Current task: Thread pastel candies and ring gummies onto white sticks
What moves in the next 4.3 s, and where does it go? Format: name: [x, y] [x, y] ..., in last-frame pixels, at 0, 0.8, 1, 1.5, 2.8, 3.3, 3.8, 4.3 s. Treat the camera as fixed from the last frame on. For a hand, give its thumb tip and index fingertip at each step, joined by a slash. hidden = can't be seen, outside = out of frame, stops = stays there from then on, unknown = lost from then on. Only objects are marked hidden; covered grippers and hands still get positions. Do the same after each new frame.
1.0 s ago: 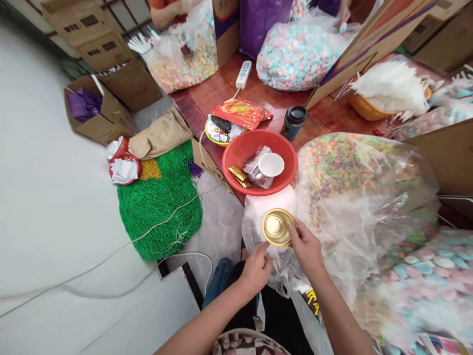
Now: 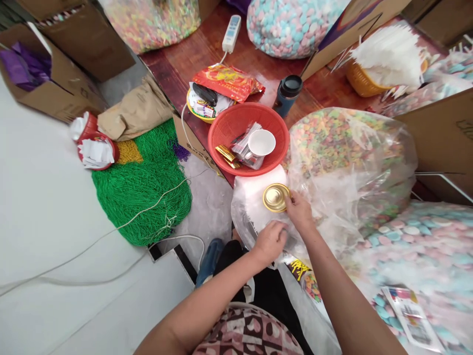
crumpled white tissue: hidden hidden hidden hidden hidden [273, 233] [284, 230] [283, 233]
left hand: [283, 232]/[289, 227] [268, 196]/[266, 186] [266, 194]/[265, 183] [262, 195]/[262, 183] [262, 198]/[261, 188] [261, 199]/[261, 189] [262, 216]/[265, 210] [280, 234]/[282, 228]
right hand: [286, 196]/[283, 194] [301, 200]/[296, 190] [299, 202]/[295, 193] [317, 198]/[317, 179] [286, 242]/[275, 232] [275, 236]/[275, 231] [282, 232]/[278, 229] [289, 233]/[284, 225]

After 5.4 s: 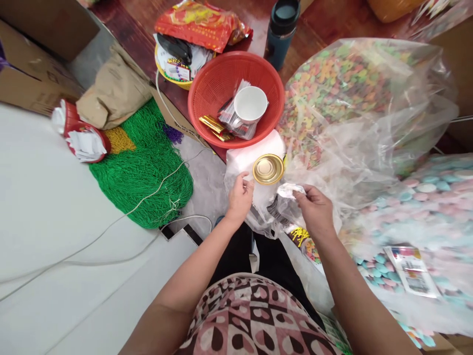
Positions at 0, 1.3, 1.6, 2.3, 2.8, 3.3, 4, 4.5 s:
crumpled white tissue: [290, 190] [274, 173] [275, 175] [272, 183] [259, 198] [255, 207] [241, 198] [242, 192]
left hand: [252, 181]/[249, 174] [250, 179]/[253, 171] [256, 183]/[259, 181] [266, 188]/[269, 184] [258, 195]/[261, 193] [253, 197]/[254, 201] [242, 189]/[243, 195] [246, 183]/[246, 184]
right hand: [295, 189]/[294, 186] [279, 170]/[281, 170] [280, 175]/[285, 172] [277, 189]/[278, 186] [269, 200]/[265, 192] [258, 206]/[256, 199] [279, 185]/[277, 176] [279, 164]/[276, 164]

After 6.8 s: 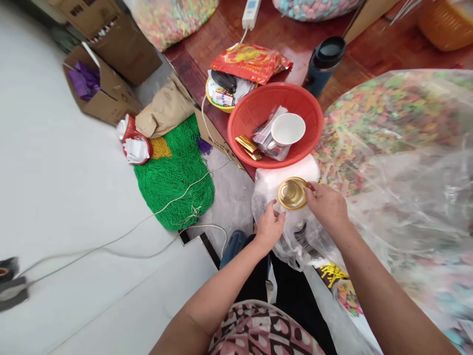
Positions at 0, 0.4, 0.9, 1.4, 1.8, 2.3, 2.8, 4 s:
round gold metal lid: [293, 193] [290, 192] [286, 215] [256, 225] [272, 238] [291, 233] [295, 191] [257, 189]
left hand: [282, 213]/[277, 201] [278, 198]/[277, 193] [270, 213]/[273, 203] unknown
right hand: [307, 188]/[307, 184] [307, 188]/[304, 187] [301, 210]/[299, 204] [280, 251]/[271, 236] [292, 257]/[282, 248] [303, 251]/[297, 244] [303, 210]/[299, 205] [265, 206]/[263, 203]

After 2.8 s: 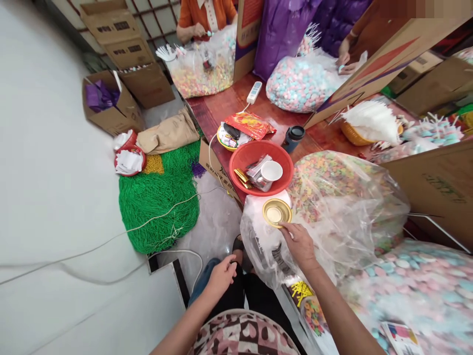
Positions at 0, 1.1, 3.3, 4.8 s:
round gold metal lid: [276, 212] [250, 209] [256, 157] [251, 157]
left hand: [235, 262]/[236, 257] [240, 205]/[243, 203] [251, 161]/[248, 155] [246, 170]/[246, 168]
right hand: [281, 226]/[279, 224] [255, 222]/[253, 220] [308, 243]/[307, 239] [286, 246]/[283, 247]

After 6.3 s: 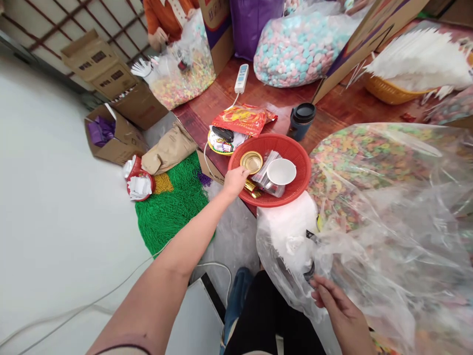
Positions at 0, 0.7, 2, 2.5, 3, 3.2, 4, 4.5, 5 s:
blue plastic stool: [237, 301] [237, 301] [237, 301] [237, 301] [237, 301] [236, 309] [327, 332] stops
right hand: [319, 283]/[315, 278] [326, 288]/[320, 282] [248, 162]/[253, 149] [249, 167]/[257, 152] [249, 142]/[257, 151] [266, 203]/[266, 201] outside outside outside

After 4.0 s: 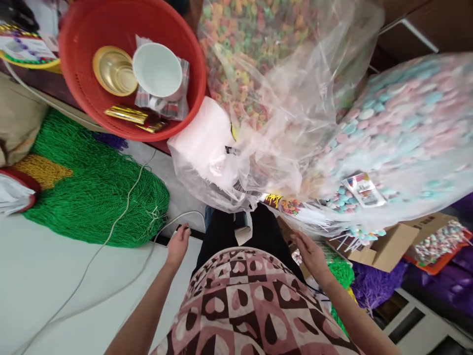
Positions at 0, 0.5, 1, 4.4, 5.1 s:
left hand: [189, 230]/[188, 224] [245, 229]/[245, 226] [246, 219]/[247, 217] [278, 216]/[281, 211] [273, 208]/[273, 202]
right hand: [295, 237]/[291, 231] [305, 235]/[298, 227] [284, 229]/[277, 226] [294, 216]/[291, 213] [281, 212]/[276, 209]

